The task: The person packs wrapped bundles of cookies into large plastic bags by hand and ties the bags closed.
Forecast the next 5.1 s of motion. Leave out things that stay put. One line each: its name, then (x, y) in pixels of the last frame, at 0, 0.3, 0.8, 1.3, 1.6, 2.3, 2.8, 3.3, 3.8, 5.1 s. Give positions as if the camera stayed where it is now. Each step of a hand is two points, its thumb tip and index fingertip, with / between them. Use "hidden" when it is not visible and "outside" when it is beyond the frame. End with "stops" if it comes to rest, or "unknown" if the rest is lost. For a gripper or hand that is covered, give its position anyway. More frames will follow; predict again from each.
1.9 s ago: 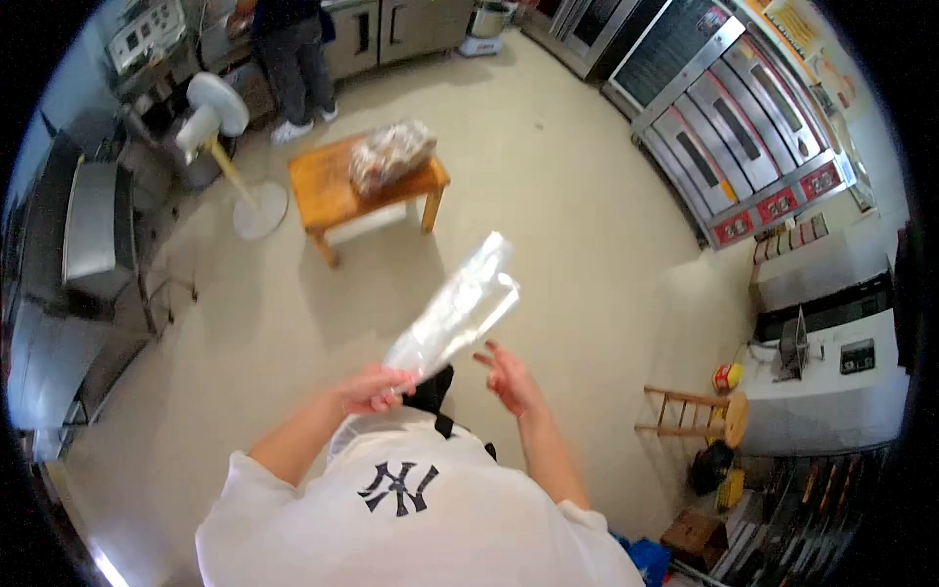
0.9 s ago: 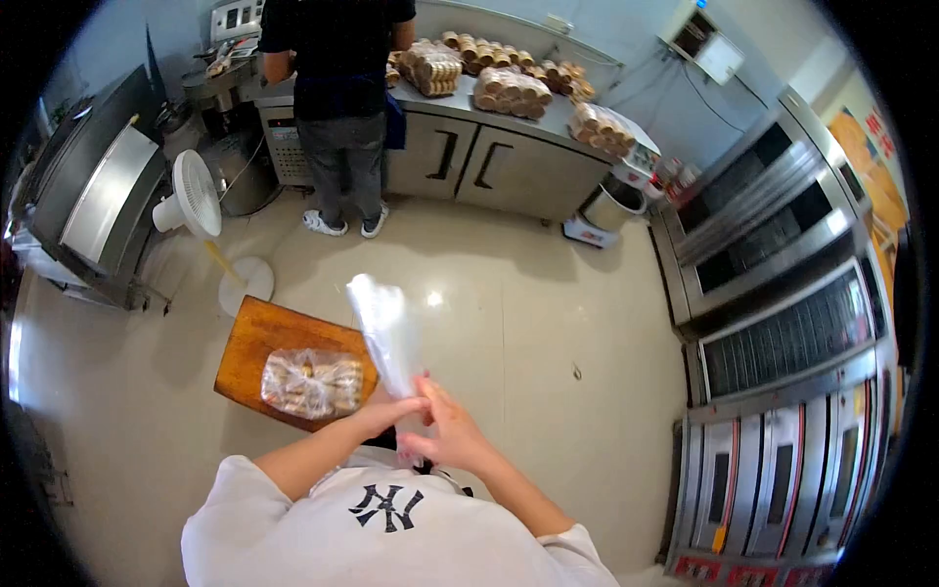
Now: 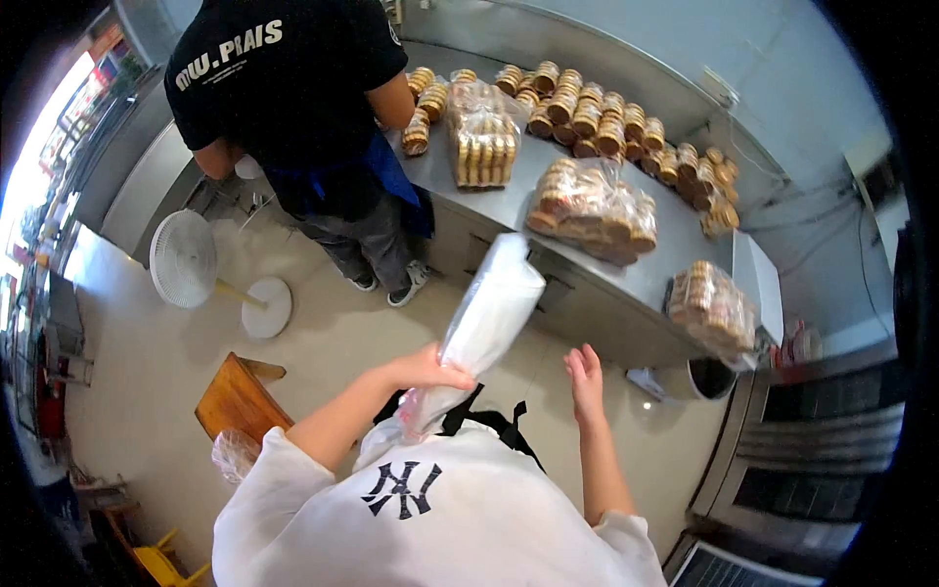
folded stack of clear plastic bags: (478, 326) (453, 204) (552, 133) (607, 151) (632, 153) (545, 147) (540, 136) (510, 146) (562, 137) (587, 147)
tied bag of cookie bundles: (593, 210) (593, 210) (610, 201) (656, 210) (679, 199) stops
large tied bag of cookie bundles: (483, 135) (483, 135) (483, 135) (483, 135) (483, 135) (483, 135) (488, 122) (469, 127) (467, 120) (467, 120)
left hand: (469, 388)/(472, 354) (467, 229)/(469, 221) (556, 145)/(560, 150) (619, 163)/(618, 174) (640, 155)/(638, 168) (557, 145)/(554, 155) (551, 131)/(541, 135) (518, 147)/(509, 154) (569, 140)/(556, 141) (502, 123)/(510, 128)
right hand: (574, 356)/(588, 346) (612, 228)/(604, 245) (649, 197)/(626, 209) (687, 193)/(666, 201) (704, 181)/(699, 189) (578, 120)/(580, 124) (587, 144)/(594, 139) (621, 232)/(619, 218) (566, 133)/(558, 141) (593, 173)/(589, 165)

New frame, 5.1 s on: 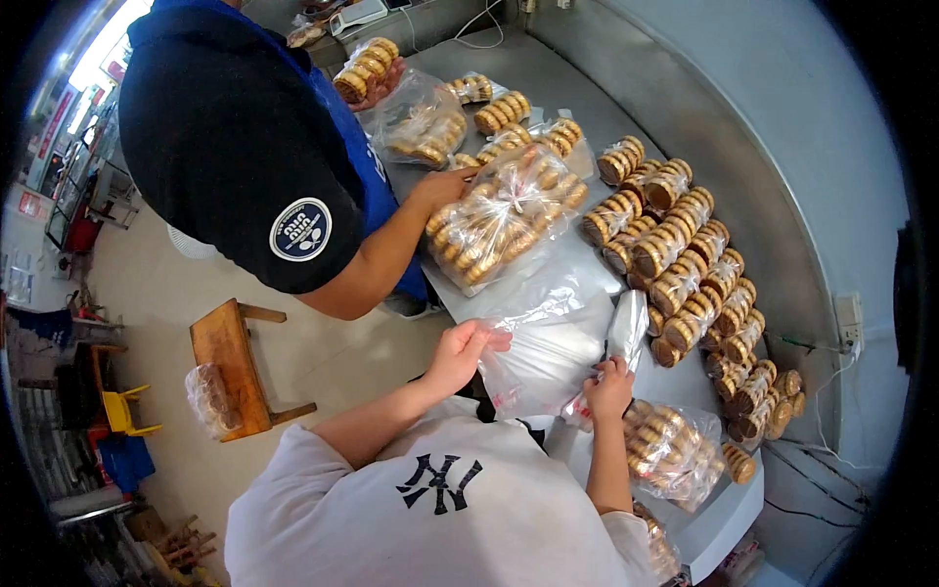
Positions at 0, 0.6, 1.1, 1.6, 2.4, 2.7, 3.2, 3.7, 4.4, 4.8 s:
large clear plastic bag: (546, 338) (535, 364) (533, 348) (544, 344) (556, 380) (564, 381) (611, 358) (601, 344) (610, 376) (671, 340)
left hand: (481, 326)/(492, 332) (449, 298)/(464, 296) (449, 300)/(463, 301) (475, 342)/(471, 344) (473, 311)/(482, 312) (484, 319)/(482, 303) (565, 412)/(577, 380) (551, 375)/(556, 374) (561, 347)/(588, 331) (553, 334)/(560, 330)
right hand: (599, 384)/(603, 370) (592, 356)/(591, 344) (675, 419)/(649, 389) (616, 361)/(609, 369) (626, 435)/(623, 404) (633, 410)/(625, 409) (574, 386)/(572, 386) (570, 381)/(572, 380) (667, 387)/(669, 352) (718, 436)/(732, 425)

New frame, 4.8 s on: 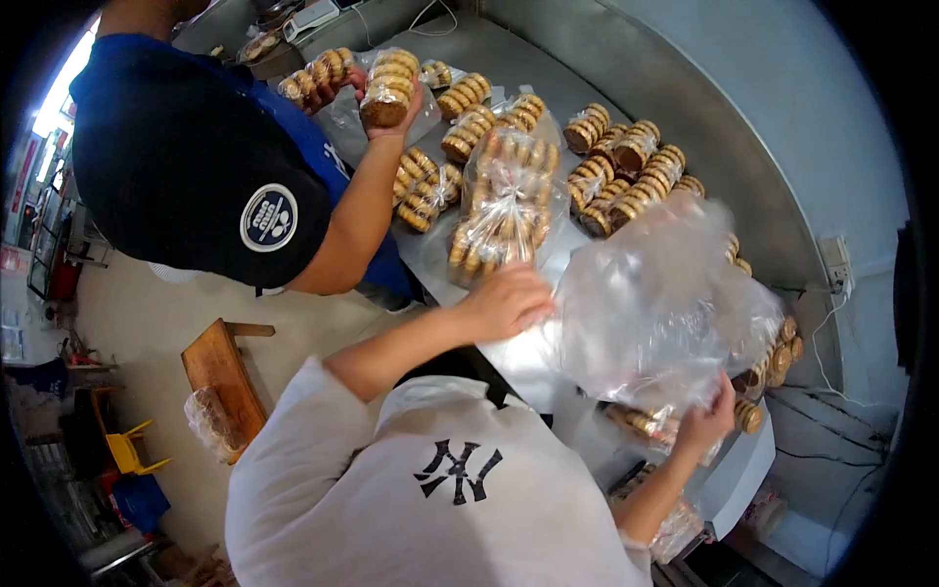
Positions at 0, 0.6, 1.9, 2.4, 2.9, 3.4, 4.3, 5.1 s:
large clear plastic bag: (657, 305) (524, 350) (548, 346) (550, 345) (521, 344) (532, 347) (528, 347) (521, 346)
wrapped cookie bundle: (679, 278) (679, 278) (678, 278) (688, 301) (556, 351) (585, 346) stops
wrapped cookie bundle: hidden hidden hidden hidden (679, 295) (679, 295) (701, 305) (552, 346)
left hand: (541, 314)/(547, 309) (436, 327)/(432, 328) (496, 325)/(520, 307) (508, 329)/(527, 313) (487, 342)/(501, 331) (467, 362)/(473, 351) (483, 357)/(483, 346) (471, 361)/(472, 353)
right hand: (716, 393)/(729, 381) (590, 376)/(590, 348) (682, 256)/(706, 270) (705, 296)/(684, 285) (545, 344)/(554, 336) (633, 324)/(642, 310) (720, 301)/(699, 290) (591, 328)/(597, 317)

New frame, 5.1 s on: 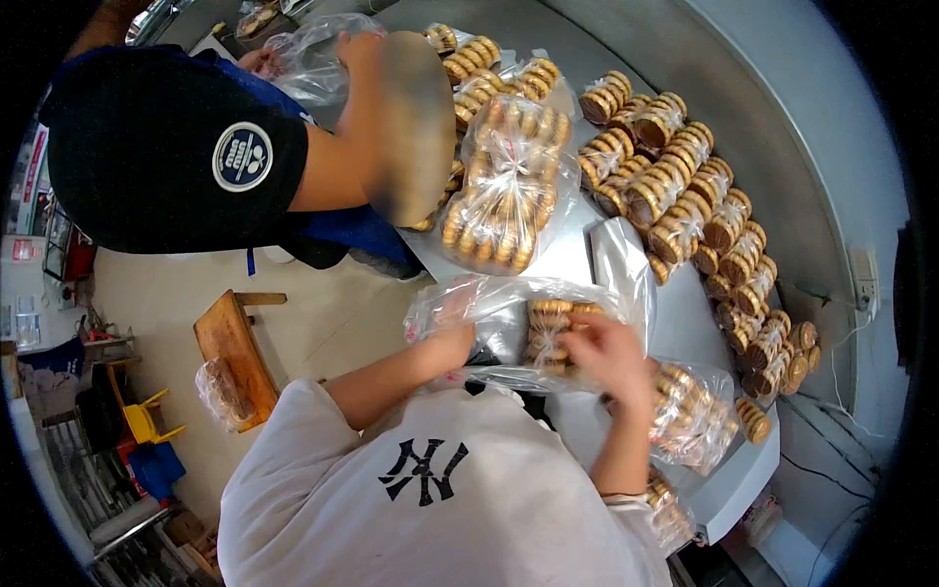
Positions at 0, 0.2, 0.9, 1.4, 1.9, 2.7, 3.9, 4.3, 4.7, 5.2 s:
large clear plastic bag: (516, 332) (521, 332) (519, 333) (520, 330) (524, 332) (523, 332) (542, 327) (540, 335) (524, 336) (524, 344)
wrapped cookie bundle: (679, 227) (679, 227) (679, 227) (679, 225) (712, 272) (491, 328) (522, 262) stops
wrapped cookie bundle: hidden hidden hidden hidden (672, 254) (672, 254) (689, 266) (535, 342) (502, 327) (492, 295)
left hand: (463, 344)/(466, 335) (463, 344)/(463, 338) (465, 353)/(467, 344) (465, 345)/(465, 338) (466, 361)/(467, 336) (496, 338)/(502, 305) (453, 343)/(456, 319) (475, 339)/(480, 319) (451, 339)/(458, 330) (446, 288)/(475, 275)
right hand: (586, 325)/(595, 312) (709, 246)/(718, 251) (693, 233)/(693, 240) (672, 208)/(707, 233) (717, 271)/(718, 261) (481, 330)/(522, 307) (694, 257)/(689, 255) (550, 329)/(536, 324) (475, 310)/(498, 290) (552, 339)/(577, 327)

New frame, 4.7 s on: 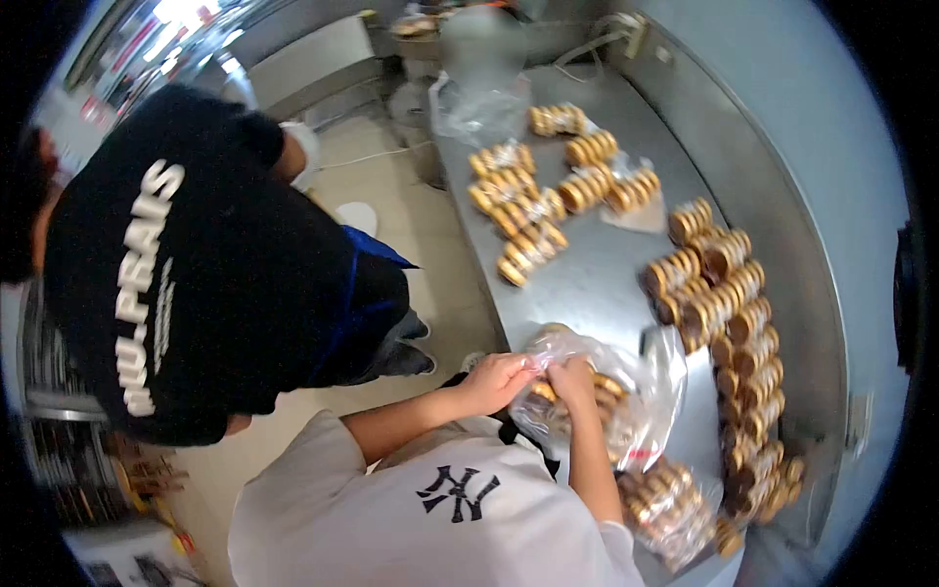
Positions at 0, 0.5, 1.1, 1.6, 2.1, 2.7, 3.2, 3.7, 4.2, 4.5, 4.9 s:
large clear plastic bag: (580, 396) (590, 398) (645, 375) (659, 333) (624, 278) (646, 315) (645, 292) (594, 347) (592, 344) (599, 352) (610, 352)
wrapped cookie bundle: (549, 389) (548, 358) (546, 324) (546, 324) (546, 324) (546, 324) hidden hidden hidden hidden hidden
wrapped cookie bundle: (710, 313) (710, 313) (710, 313) (713, 312) (703, 302) (725, 319) (587, 331) (554, 307) (566, 294) (581, 297) (585, 284)
left hand: (531, 374)/(537, 370) (562, 325)/(584, 324) (584, 281)/(601, 282) (617, 272)/(628, 260) (591, 285)/(623, 259) (606, 278)/(622, 250) (599, 268)/(633, 266) (595, 294)/(615, 279) (565, 277)/(583, 256) (573, 306)/(605, 281) (568, 315)/(581, 308)
right hand: (539, 364)/(559, 355) (605, 404)/(624, 401) (679, 471)/(700, 482) (717, 295)/(726, 327) (698, 289)/(729, 320) (759, 327)/(738, 305) (609, 300)/(589, 299) (555, 303)/(584, 309) (564, 313)/(577, 312) (560, 320)/(577, 317) (670, 404)/(692, 390)

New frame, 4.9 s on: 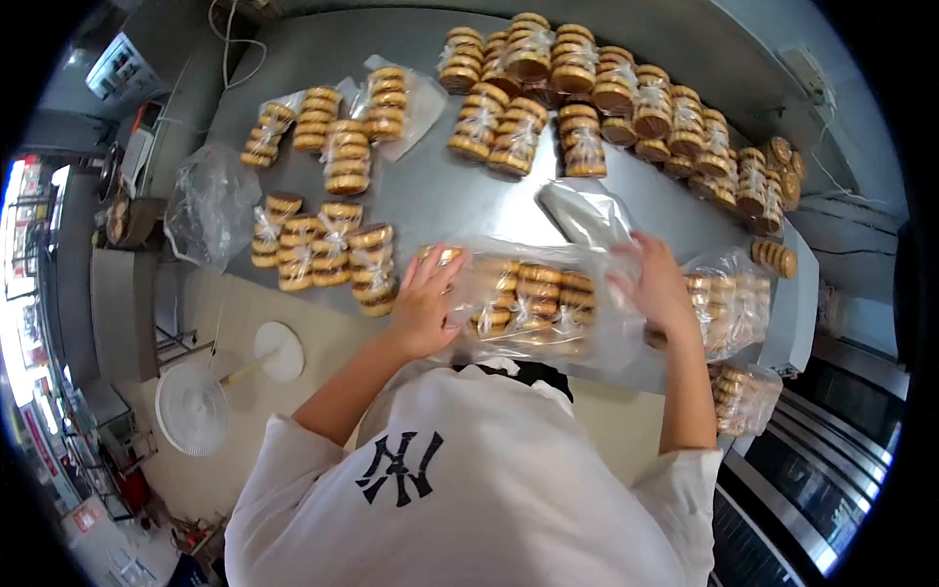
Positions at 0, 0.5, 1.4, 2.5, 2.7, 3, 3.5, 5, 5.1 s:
large clear plastic bag: (521, 304) (522, 300) (518, 309) (508, 300) (521, 304) (526, 306) (539, 313) (540, 286) (528, 303)
wrapped cookie bundle: (436, 279) (441, 271) (445, 280) (443, 272) (448, 276) (454, 282) (458, 285) hidden hidden
wrapped cookie bundle: (581, 141) (578, 142) (490, 319) (491, 312) (491, 315) (503, 319) hidden hidden hidden
wrapped cookie bundle: (516, 138) (516, 138) (516, 138) (565, 200) (558, 336) (564, 301) (578, 320) hidden hidden
wrapped cookie bundle: (478, 122) (478, 122) (478, 122) (478, 122) (478, 122) (478, 122) (478, 122) (472, 331) (449, 360)
left hand: (455, 319)/(456, 299) (464, 302)/(473, 281) (488, 321)/(491, 278) (490, 323)/(493, 276) (489, 324)/(488, 284) (492, 331)/(501, 310) (552, 349)/(571, 322) (531, 352)/(534, 332) (520, 351)/(525, 328)
right hand: (619, 276)/(626, 237) (566, 139)/(587, 134) (501, 328)/(520, 290) (573, 193)/(551, 185) (582, 308)/(546, 306) (568, 293)/(563, 281) (560, 338)/(587, 307) (485, 297)/(441, 293) (468, 331)/(438, 328)

